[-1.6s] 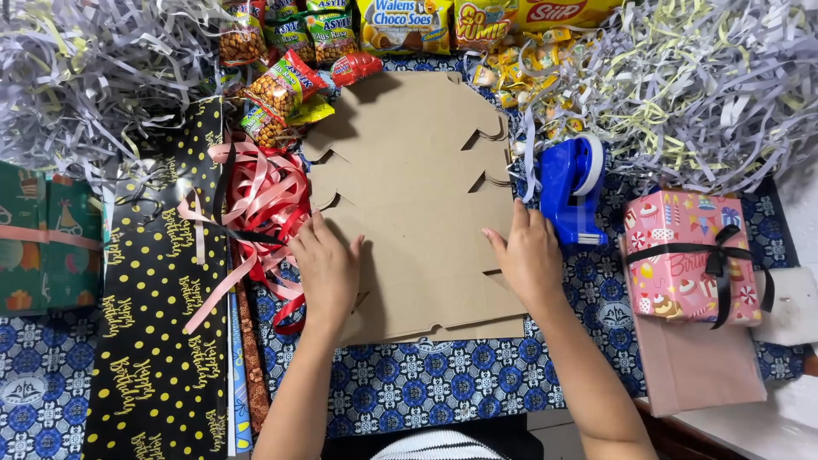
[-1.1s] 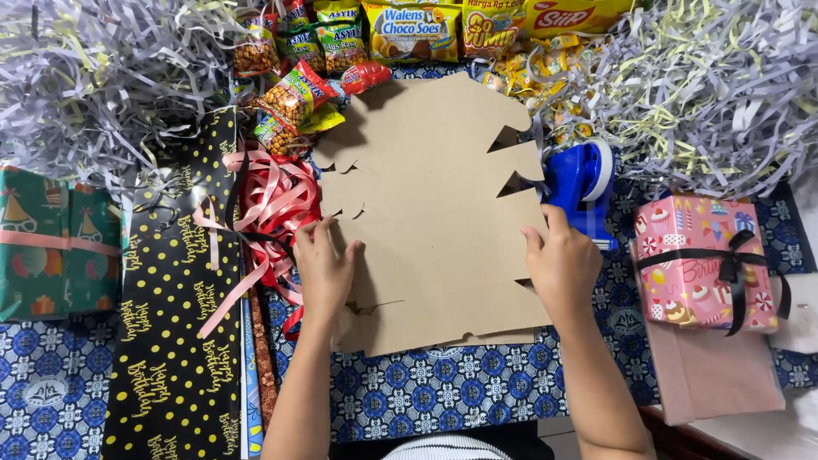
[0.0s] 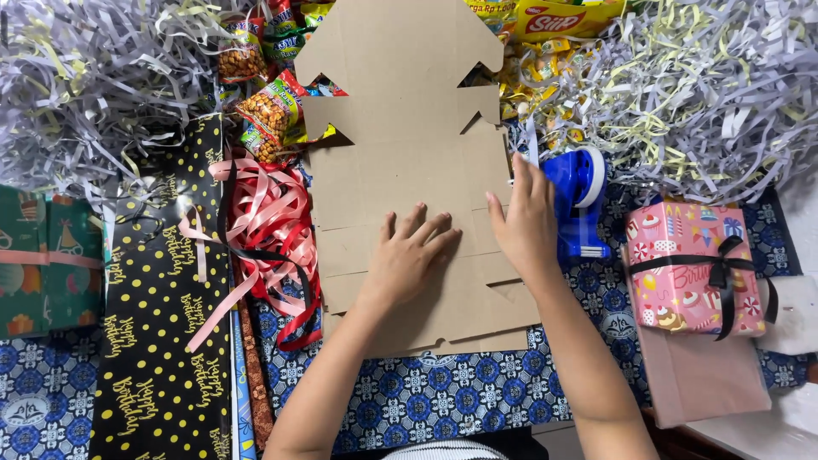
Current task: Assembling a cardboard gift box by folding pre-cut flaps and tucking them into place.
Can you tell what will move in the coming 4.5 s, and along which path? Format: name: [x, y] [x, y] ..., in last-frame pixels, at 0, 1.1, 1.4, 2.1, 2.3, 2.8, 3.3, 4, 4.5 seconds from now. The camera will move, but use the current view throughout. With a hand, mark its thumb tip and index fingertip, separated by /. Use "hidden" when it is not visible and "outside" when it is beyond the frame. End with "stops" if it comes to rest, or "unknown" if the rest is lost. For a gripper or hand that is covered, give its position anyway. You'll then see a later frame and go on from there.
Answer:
left hand: [445, 258]/[456, 233] [453, 261]/[471, 233] [450, 261]/[459, 236] [454, 245]/[461, 233] [455, 245]/[464, 237] [462, 253]/[468, 247] [440, 281]/[456, 250] [346, 248]/[306, 226] [358, 262]/[322, 235]
right hand: [491, 196]/[516, 154] [476, 244]/[493, 218] [466, 255]/[462, 222] [472, 246]/[474, 221] [473, 250]/[478, 215] [482, 261]/[468, 213] [472, 249]/[472, 209] [436, 259]/[449, 230] [438, 259]/[451, 231]

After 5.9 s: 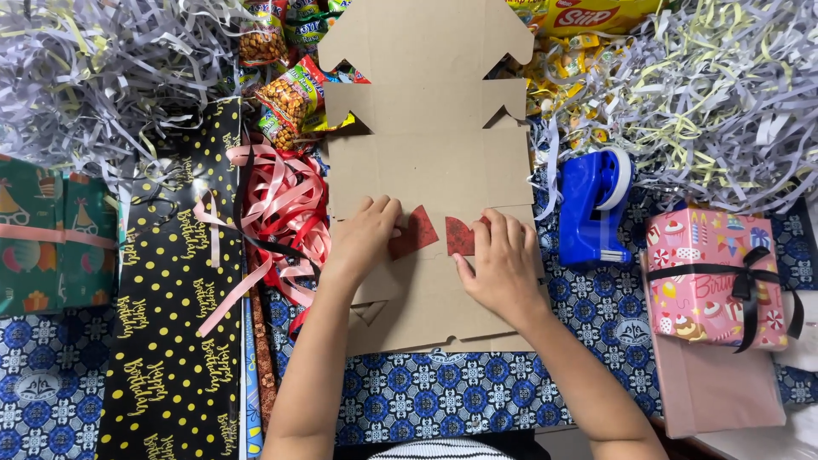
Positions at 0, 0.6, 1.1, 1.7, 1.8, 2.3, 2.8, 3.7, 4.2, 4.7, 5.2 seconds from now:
brown and red cardboard gift box blank: [428, 144] [431, 143] [436, 146] [434, 138] [434, 137] [434, 137] [432, 134] [446, 142] [442, 130] [433, 131] [433, 132]
left hand: [402, 234]/[392, 226] [399, 246]/[396, 225] [401, 270]/[399, 231] [413, 265]/[420, 225] [417, 270]/[420, 224] [415, 254]/[416, 225] [422, 244]/[434, 228] [441, 257]/[443, 238] [432, 206]/[430, 203] [420, 189]/[410, 196] [473, 238]/[464, 193]
right hand: [458, 257]/[475, 226] [459, 265]/[427, 236] [423, 265]/[413, 242] [424, 264]/[420, 235] [428, 260]/[420, 237] [433, 259]/[423, 242] [475, 241]/[455, 224] [465, 259]/[468, 234] [498, 219]/[508, 180] [486, 194]/[488, 171] [482, 194]/[486, 162]

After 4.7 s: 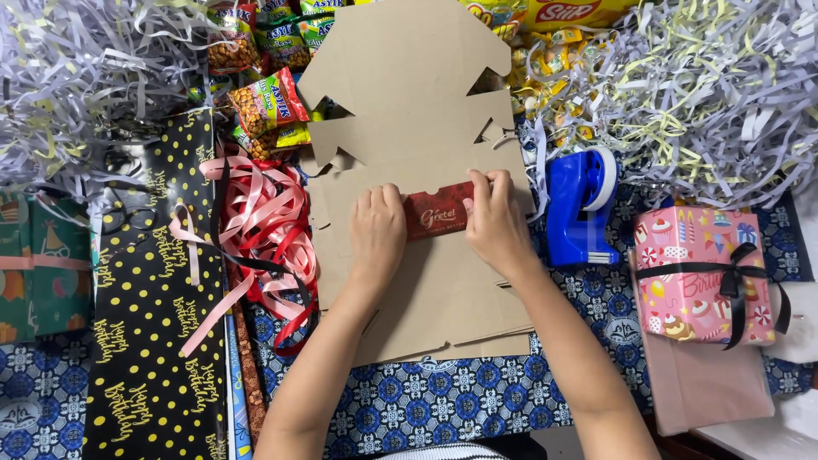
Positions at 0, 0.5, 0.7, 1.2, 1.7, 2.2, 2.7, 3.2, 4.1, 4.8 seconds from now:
brown and red cardboard gift box blank: [412, 137] [412, 138] [413, 139] [412, 140] [412, 140] [414, 147] [413, 160] stops
left hand: [402, 197]/[392, 204] [457, 245]/[447, 199] [450, 247]/[450, 201] [450, 245]/[458, 208] [449, 241]/[453, 207] [443, 245]/[439, 212] [467, 281]/[453, 244] [474, 268]/[466, 255] [455, 230]/[463, 209] [455, 236]/[470, 175]
right hand: [469, 200]/[470, 176] [465, 200]/[467, 168] [466, 232]/[459, 207] [470, 234]/[459, 210] [469, 245]/[461, 217] [508, 194]/[527, 163] [503, 214]/[520, 179] [479, 204]/[491, 194] [480, 219]/[481, 180] [480, 220]/[479, 185]

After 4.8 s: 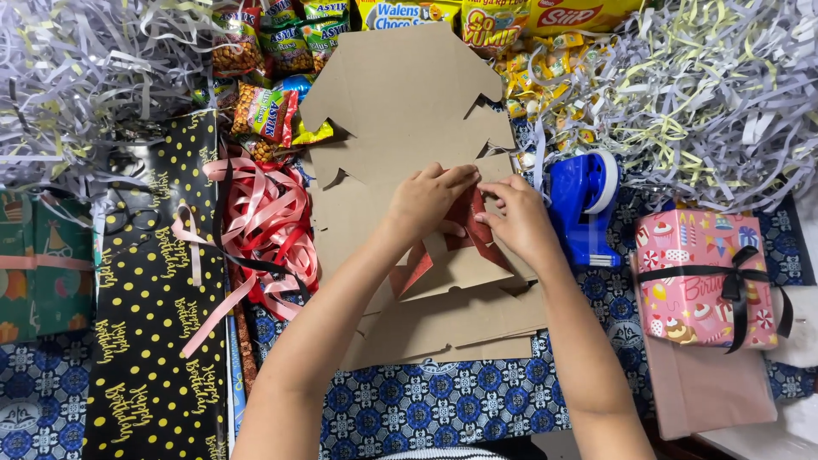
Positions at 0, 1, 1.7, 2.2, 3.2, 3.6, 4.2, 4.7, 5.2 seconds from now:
left hand: [456, 238]/[472, 178] [445, 196]/[451, 166] [358, 218]/[326, 182] [354, 229]/[366, 176] [391, 207]/[397, 201] [398, 222]/[388, 205] [396, 243]/[391, 203] [397, 241]/[390, 197] [391, 240]/[389, 197]
right hand: [481, 222]/[480, 188] [468, 229]/[481, 228] [478, 228]/[484, 230] [479, 227]/[483, 231] [422, 215]/[425, 193] [421, 227]/[419, 194] [436, 249]/[416, 231] [437, 245]/[408, 208] [445, 215]/[422, 196]

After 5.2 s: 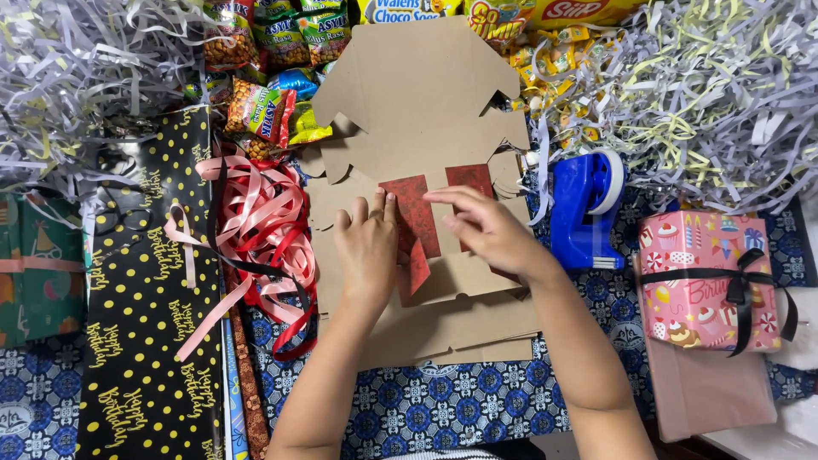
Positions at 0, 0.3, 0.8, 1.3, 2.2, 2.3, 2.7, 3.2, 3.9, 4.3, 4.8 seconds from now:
left hand: [390, 242]/[389, 198] [415, 247]/[389, 187] [428, 199]/[403, 169] [459, 228]/[495, 196] [483, 229]/[482, 199] [486, 228]/[484, 201] [499, 225]/[494, 201] [500, 220]/[489, 195] [511, 208]/[502, 197] [510, 210]/[508, 202] [530, 175]/[505, 162]
right hand: [447, 220]/[423, 200] [482, 219]/[496, 164] [497, 209]/[488, 167] [511, 213]/[502, 176] [522, 234]/[512, 207] [521, 234]/[512, 207] [515, 231]/[505, 205] [508, 222]/[494, 205] [525, 211]/[528, 199] [528, 209]/[519, 211] [538, 203]/[536, 229]

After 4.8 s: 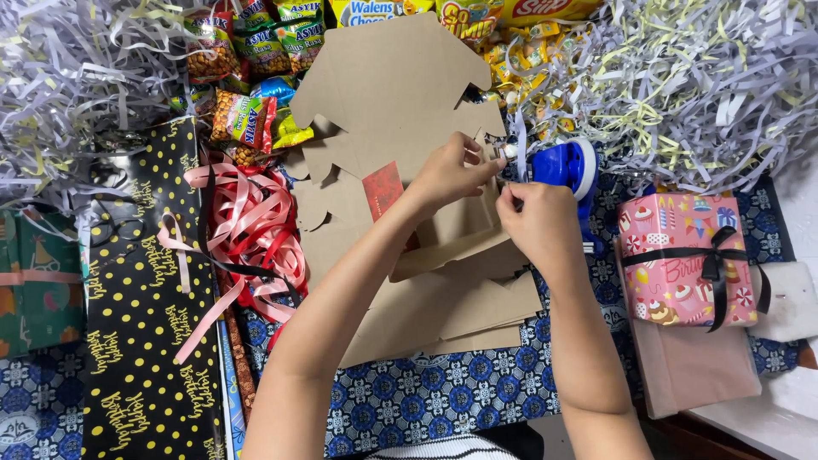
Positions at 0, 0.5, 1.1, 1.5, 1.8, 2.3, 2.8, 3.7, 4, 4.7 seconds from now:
brown and red cardboard gift box blank: [409, 147] [409, 147] [413, 145] [417, 151] [421, 152] [419, 150] [420, 155] [395, 154] stops
left hand: [501, 164]/[479, 153] [495, 172]/[485, 162] [483, 177]/[476, 162] [485, 183]/[476, 168] [478, 178]/[470, 149] [486, 183]/[488, 171] [493, 170]/[488, 176] [471, 200]/[463, 165] [459, 229]/[441, 196] [441, 247]/[437, 212]
right hand: [509, 190]/[509, 215] [509, 192]/[513, 219] [502, 193]/[501, 189] [506, 203]/[504, 202] [505, 198]/[506, 201] [512, 196]/[509, 191] [518, 197]/[515, 196] [478, 199]/[462, 195] [455, 236]/[457, 201] [464, 183]/[466, 184]

